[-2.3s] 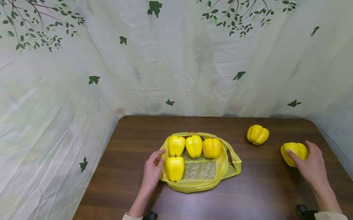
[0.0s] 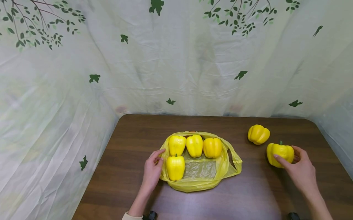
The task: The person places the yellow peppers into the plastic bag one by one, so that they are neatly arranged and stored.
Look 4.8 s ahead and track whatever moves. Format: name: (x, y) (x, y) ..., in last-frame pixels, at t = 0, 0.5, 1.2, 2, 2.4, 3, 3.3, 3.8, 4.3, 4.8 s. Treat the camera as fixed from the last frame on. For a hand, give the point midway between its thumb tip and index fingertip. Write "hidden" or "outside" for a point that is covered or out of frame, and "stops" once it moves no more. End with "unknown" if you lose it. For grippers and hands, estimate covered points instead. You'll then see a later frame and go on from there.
yellow bell pepper: (280, 155) (274, 153) (266, 153) (250, 154) (243, 154) (230, 158) (226, 158) (220, 159) (214, 162) (208, 164)
right hand: (281, 151) (275, 150) (267, 148) (249, 150) (242, 150) (229, 153) (225, 153) (220, 154) (214, 157) (207, 159)

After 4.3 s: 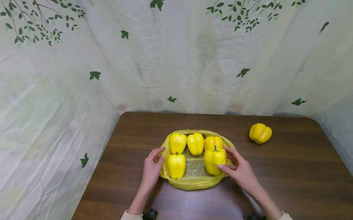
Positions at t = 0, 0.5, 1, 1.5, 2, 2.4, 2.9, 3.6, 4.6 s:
yellow bell pepper: (215, 161) (209, 163) (203, 164) (198, 167) (194, 167) stops
right hand: (215, 156) (208, 158) (202, 159) (197, 161) (194, 161) (193, 161) (193, 162) (200, 163) (223, 160)

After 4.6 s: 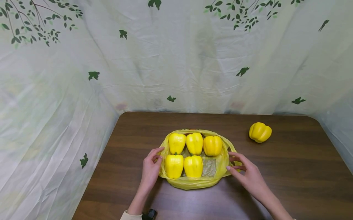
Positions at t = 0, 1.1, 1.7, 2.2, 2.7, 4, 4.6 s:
right hand: (222, 160) (251, 142) (257, 131) (258, 128) (259, 127) (253, 130) (254, 131)

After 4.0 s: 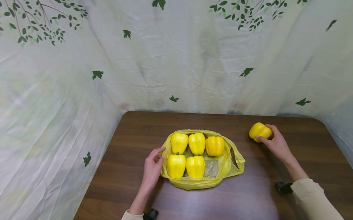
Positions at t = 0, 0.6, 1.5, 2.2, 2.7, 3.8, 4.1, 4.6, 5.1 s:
yellow bell pepper: (260, 132) (261, 135) (263, 138) (254, 144) (250, 148) (236, 158) (232, 161) (224, 164) (219, 167)
right hand: (256, 131) (257, 132) (261, 137) (251, 142) (248, 145) (233, 154) (227, 156) (219, 160) (214, 162)

